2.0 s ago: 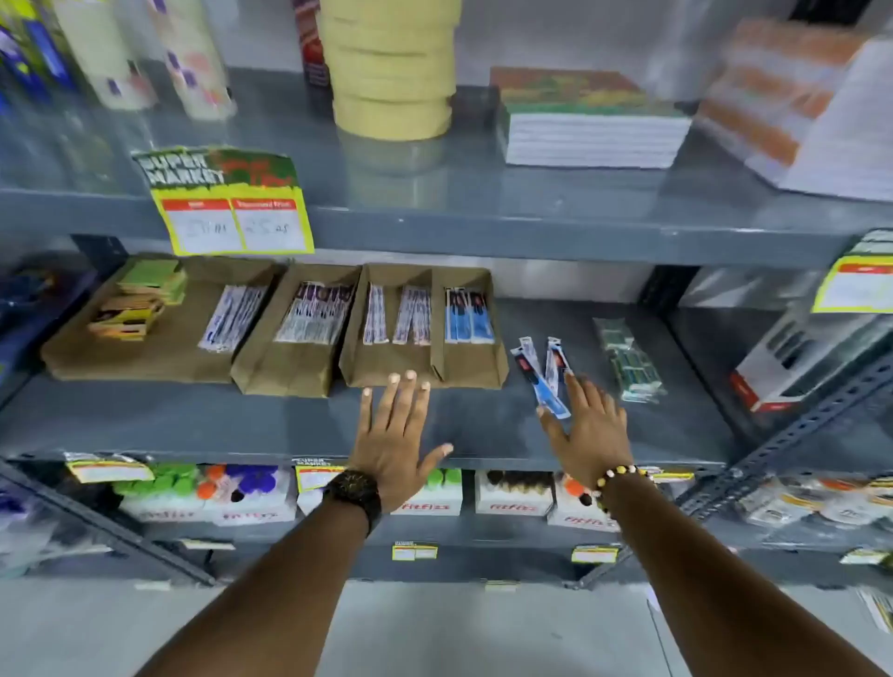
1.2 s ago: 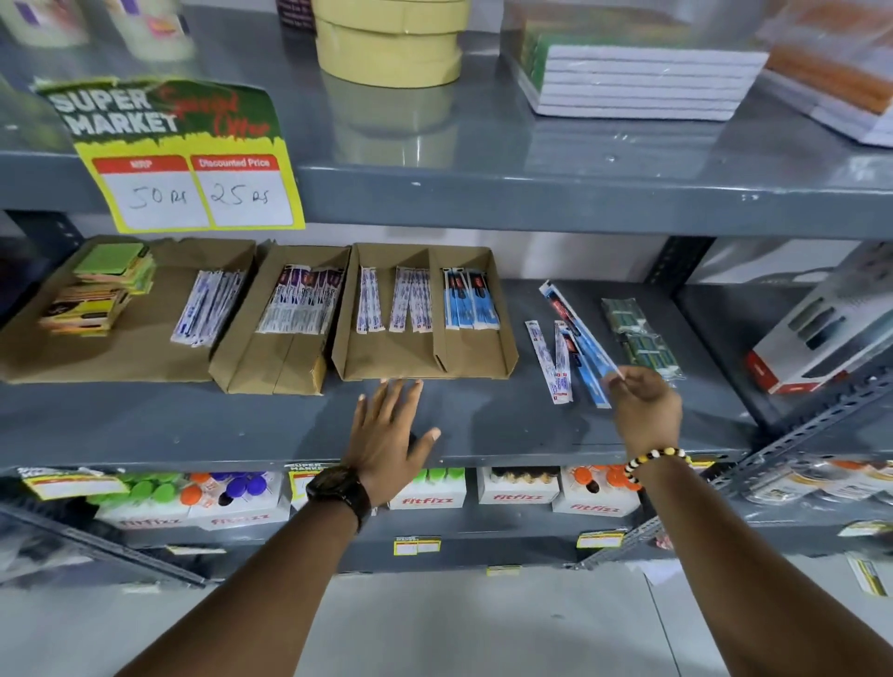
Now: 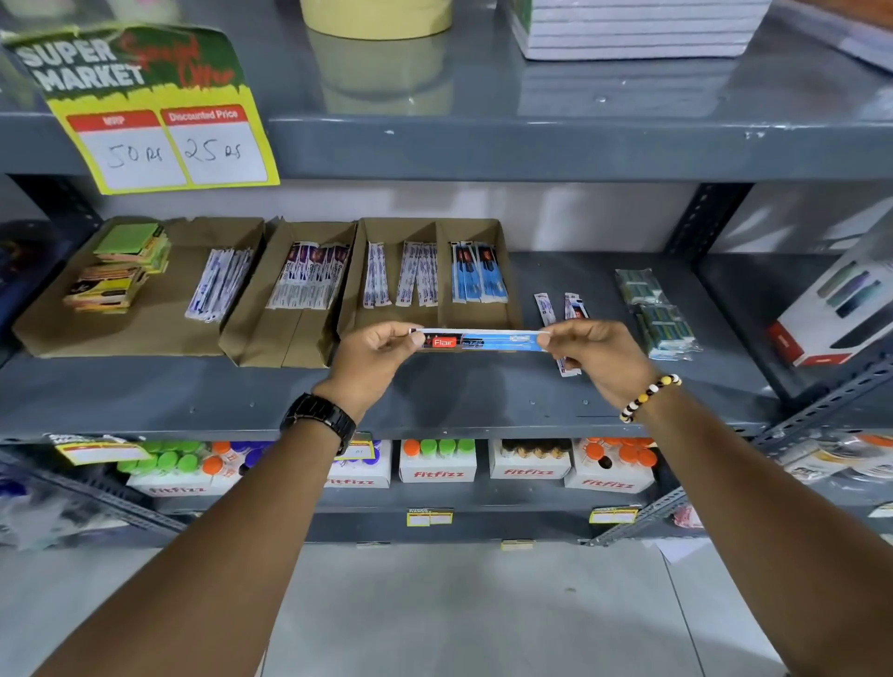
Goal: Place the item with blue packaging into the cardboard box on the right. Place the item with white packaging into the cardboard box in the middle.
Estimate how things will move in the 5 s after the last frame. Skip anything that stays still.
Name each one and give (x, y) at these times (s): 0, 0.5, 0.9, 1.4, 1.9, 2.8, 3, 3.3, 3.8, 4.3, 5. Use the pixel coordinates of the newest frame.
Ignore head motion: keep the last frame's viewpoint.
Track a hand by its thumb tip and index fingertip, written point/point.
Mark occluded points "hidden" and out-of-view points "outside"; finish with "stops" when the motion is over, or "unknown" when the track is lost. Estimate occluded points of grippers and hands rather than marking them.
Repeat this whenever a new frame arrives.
blue pen packet: (481, 339) (501, 294) (467, 294) stops
blue pen packet: (579, 313) (579, 313) (579, 313) (579, 323) (596, 330) (455, 349) (456, 353) (461, 355) (506, 302) (477, 283) (471, 276)
left hand: (420, 336)/(422, 329) (447, 398)/(423, 352) (446, 396)/(422, 349) (446, 399)/(423, 353) (447, 399)/(421, 350) (399, 346)/(398, 328) (396, 350)/(395, 332) (398, 347)/(397, 329) (429, 392)/(400, 349) (429, 397)/(411, 356) (431, 400)/(414, 361)
right hand: (541, 339)/(538, 336) (527, 328)/(528, 328) (485, 319)/(476, 320) (608, 356)/(602, 355) (612, 366)/(612, 369) (517, 337)/(516, 326) (520, 342)/(515, 329) (522, 348)/(518, 334) (550, 338)/(544, 336) (484, 304)/(483, 300) (566, 350)/(562, 360)

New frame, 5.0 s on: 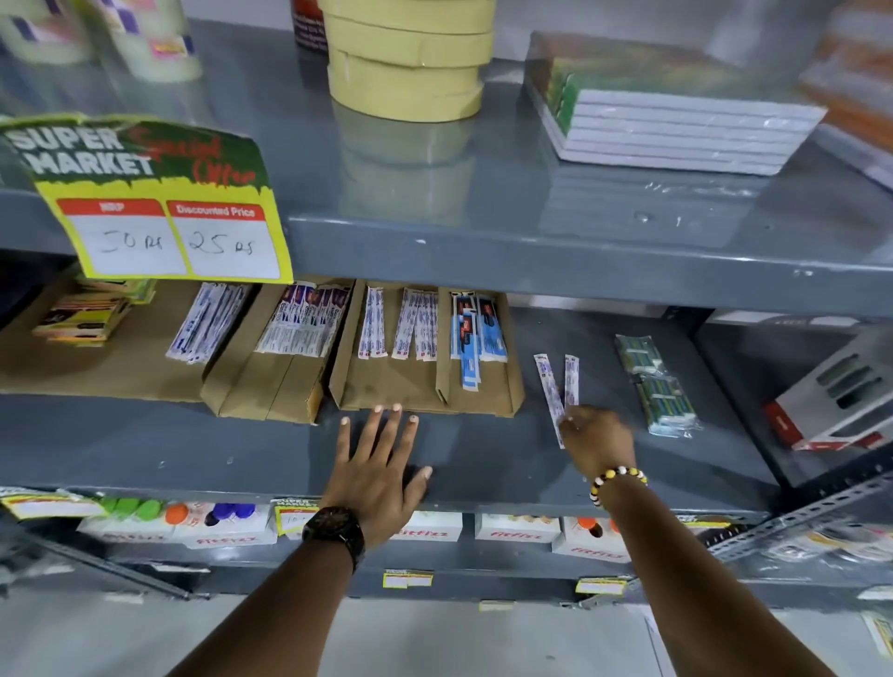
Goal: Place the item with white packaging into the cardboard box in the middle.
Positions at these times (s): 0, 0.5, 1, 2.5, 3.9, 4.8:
white pen packet: (571, 384) (566, 384) (561, 359) (438, 438) (382, 338) (382, 338)
left hand: (423, 468)/(408, 422) (422, 466)/(406, 421) (425, 467)/(408, 417) (382, 408)/(380, 393) (406, 461)/(388, 406) (404, 463)/(386, 407)
right hand: (566, 422)/(562, 431) (560, 427)/(563, 437) (586, 403)/(592, 416) (514, 439)/(511, 429) (521, 398)/(511, 389) (593, 441)/(589, 442)

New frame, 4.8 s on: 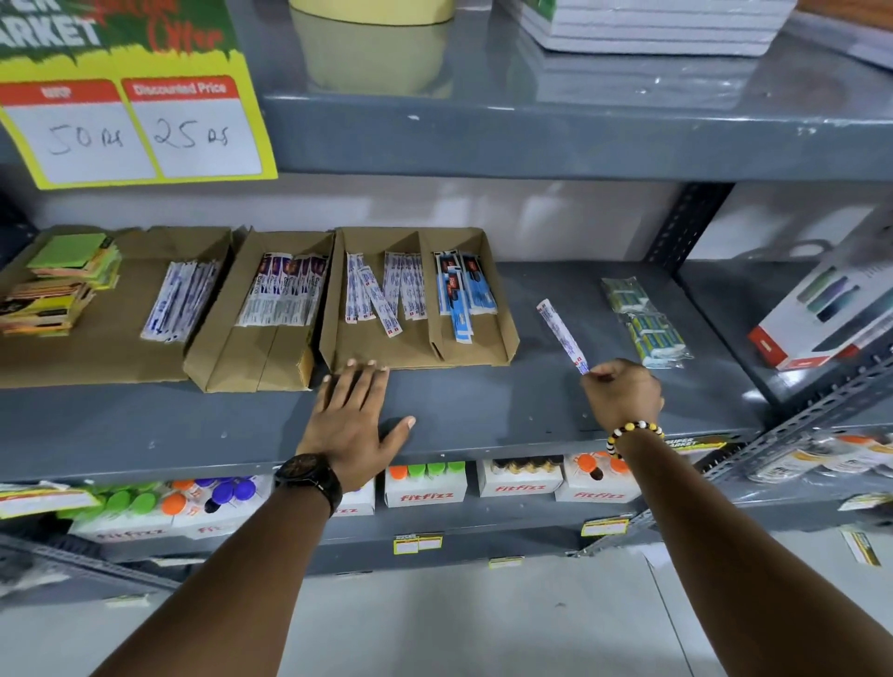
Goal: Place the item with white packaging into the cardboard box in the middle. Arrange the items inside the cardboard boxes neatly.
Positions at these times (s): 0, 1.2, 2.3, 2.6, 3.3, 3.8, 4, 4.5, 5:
blue pen packet: (458, 306) (458, 306) (458, 306) (458, 306) (458, 306) (458, 306) (458, 306) (462, 295) (458, 282)
white pen packet: (562, 336) (456, 349) (383, 302) (377, 280) stops
left hand: (406, 416)/(381, 366) (385, 349)/(387, 346) (406, 408)/(382, 363) (405, 408)/(382, 365) (405, 405)/(384, 365) (454, 369)/(442, 323) (470, 359)/(471, 329) (471, 363)/(463, 332) (468, 337)/(461, 305)
right hand: (590, 377)/(587, 380) (524, 344)/(524, 330) (400, 300)/(404, 285) (412, 284)/(415, 273) (486, 347)/(473, 331) (517, 340)/(507, 317) (511, 348)/(498, 326) (483, 346)/(470, 338) (479, 335)/(468, 312)

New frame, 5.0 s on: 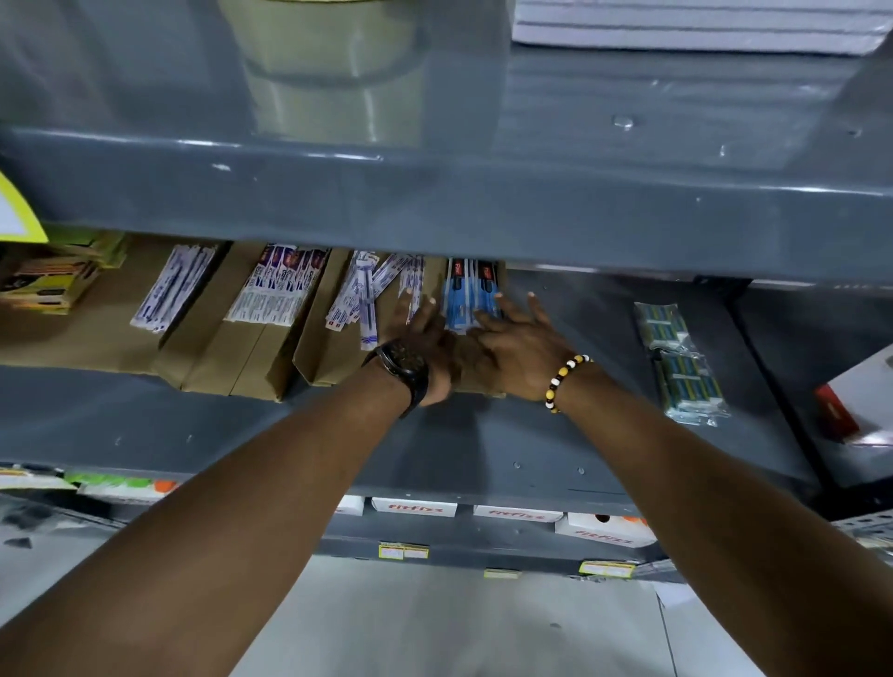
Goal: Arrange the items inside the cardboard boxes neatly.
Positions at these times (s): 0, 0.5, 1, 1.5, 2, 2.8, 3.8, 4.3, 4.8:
white pen packet: (367, 306) (367, 306) (367, 306) (355, 309) (368, 292) (356, 286) (365, 299) (365, 284) (373, 280)
left hand: (458, 362)/(458, 322) (464, 355)/(458, 318) (389, 368)/(370, 313) (360, 438)/(347, 377) (342, 447)/(327, 381) (343, 448)/(332, 383) (340, 344)/(340, 321) (344, 340)/(348, 318) (348, 345)/(355, 320)
right hand: (470, 361)/(465, 331) (466, 357)/(459, 329) (449, 349)/(454, 304) (364, 345)/(372, 322) (361, 325)/(376, 305) (357, 327)/(357, 324) (371, 357)/(369, 346) (371, 346)/(367, 331) (363, 346)/(374, 320)

